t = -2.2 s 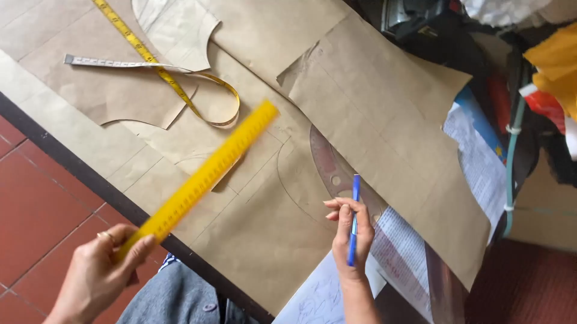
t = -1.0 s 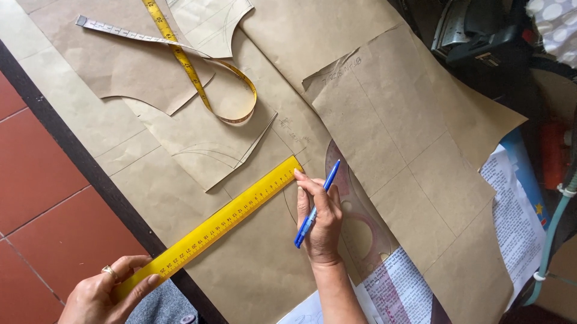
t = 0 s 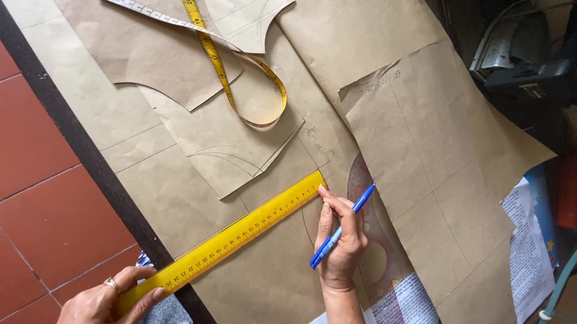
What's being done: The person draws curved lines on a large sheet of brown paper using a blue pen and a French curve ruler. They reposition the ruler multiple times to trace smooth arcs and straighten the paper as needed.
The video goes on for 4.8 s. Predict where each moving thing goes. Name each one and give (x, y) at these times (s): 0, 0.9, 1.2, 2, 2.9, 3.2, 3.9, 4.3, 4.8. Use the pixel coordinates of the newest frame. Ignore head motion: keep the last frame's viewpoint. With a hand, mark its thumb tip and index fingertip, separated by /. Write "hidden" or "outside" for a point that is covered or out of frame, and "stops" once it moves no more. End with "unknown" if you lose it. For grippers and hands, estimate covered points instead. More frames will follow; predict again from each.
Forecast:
yellow straight ruler: (209, 249) (167, 283) (167, 284) (209, 255) (212, 257) (215, 250) (227, 240) stops
blue pen: (343, 226) (342, 232) (342, 232) (340, 231) (344, 232) (344, 233) (369, 216) (367, 210) (377, 217)
left hand: (161, 289)/(157, 272) (168, 294)/(159, 282) (169, 294)/(159, 280) (162, 293)/(152, 278) (270, 232)/(292, 204) (285, 219)/(309, 187) stops
right hand: (327, 206)/(325, 200) (327, 210)/(324, 209) (328, 211)/(325, 209) (325, 210)/(323, 205) (329, 210)/(327, 206) (327, 210)/(326, 204) (350, 198)/(346, 188) (346, 195)/(342, 184) (355, 199)/(347, 199)

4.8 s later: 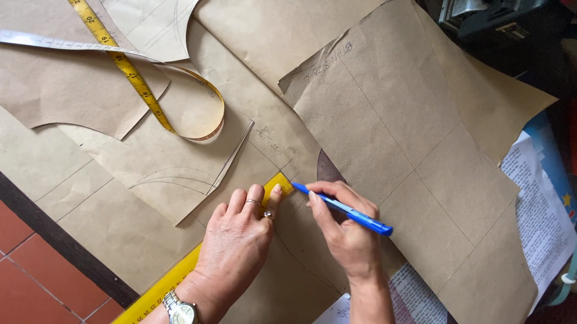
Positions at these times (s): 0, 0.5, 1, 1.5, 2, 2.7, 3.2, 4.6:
yellow straight ruler: (195, 259) (211, 249) (189, 238) (89, 178) (102, 173) (108, 183) (114, 187) outside
blue pen: (342, 209) (383, 287) outside outside outside outside outside (364, 268)
translucent pink French curve ruler: (391, 281) (391, 281) (391, 281) (391, 281) (391, 281) (391, 281) (391, 281) (373, 266)
small white paper with sketches: (335, 314) (335, 314) (335, 314) (335, 314) outside outside stops
left hand: (258, 225)/(277, 187) (221, 259)/(218, 216) (153, 275)/(155, 260) (76, 164)/(83, 159) (108, 167)/(105, 155) (121, 166)/(115, 154) (122, 161)/(113, 152) (120, 170)/(105, 166)
right hand: (314, 193)/(307, 194) (358, 268)/(350, 256) outside outside outside outside (413, 308)/(426, 313) (351, 276)/(355, 258)

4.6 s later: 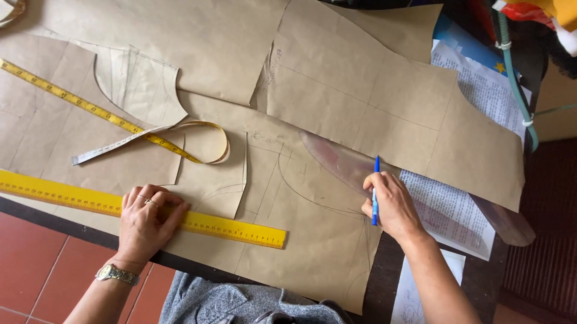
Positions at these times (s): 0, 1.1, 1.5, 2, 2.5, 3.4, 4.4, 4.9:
yellow straight ruler: (122, 207) (154, 210) stops
blue pen: (376, 191) (385, 223) (390, 216) stops
translucent pink French curve ruler: (383, 187) (400, 206) (397, 200) (399, 195) (399, 189) stops
left hand: (186, 203)/(176, 204) (286, 157)/(288, 142) (289, 157)/(293, 150) (296, 195)/(304, 172) (305, 212)/(312, 184) (303, 208)/(310, 184) stops
right hand: (371, 202)/(366, 188) (371, 224)/(368, 214) (376, 216)/(374, 210) stops

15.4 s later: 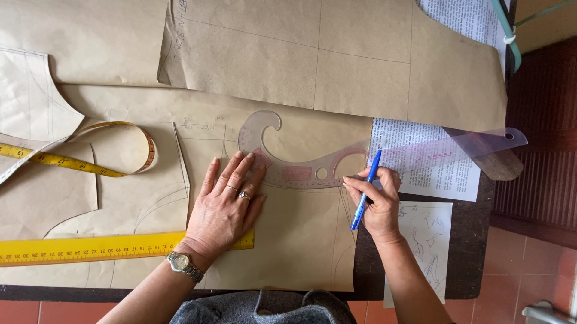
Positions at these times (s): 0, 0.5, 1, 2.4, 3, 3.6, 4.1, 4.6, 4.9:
blue pen: (366, 189) (365, 191) (365, 192) (367, 191) (368, 191) (368, 194) (292, 241) (224, 192) (219, 188)
left hand: (265, 195)/(266, 165) (264, 198)/(266, 166) (262, 199)/(264, 168) (264, 197)/(266, 166) (264, 171)/(256, 165) (255, 165)/(263, 175) (250, 153)/(286, 188) (252, 156)/(288, 188) (289, 183)/(252, 167)
right hand: (348, 183)/(345, 180) (346, 185)/(343, 183) (347, 186)/(344, 183) (348, 185)/(346, 182) (350, 184)/(348, 183) (350, 187)/(349, 185) (277, 222)/(268, 210) (219, 179)/(220, 161) (218, 173)/(221, 154)

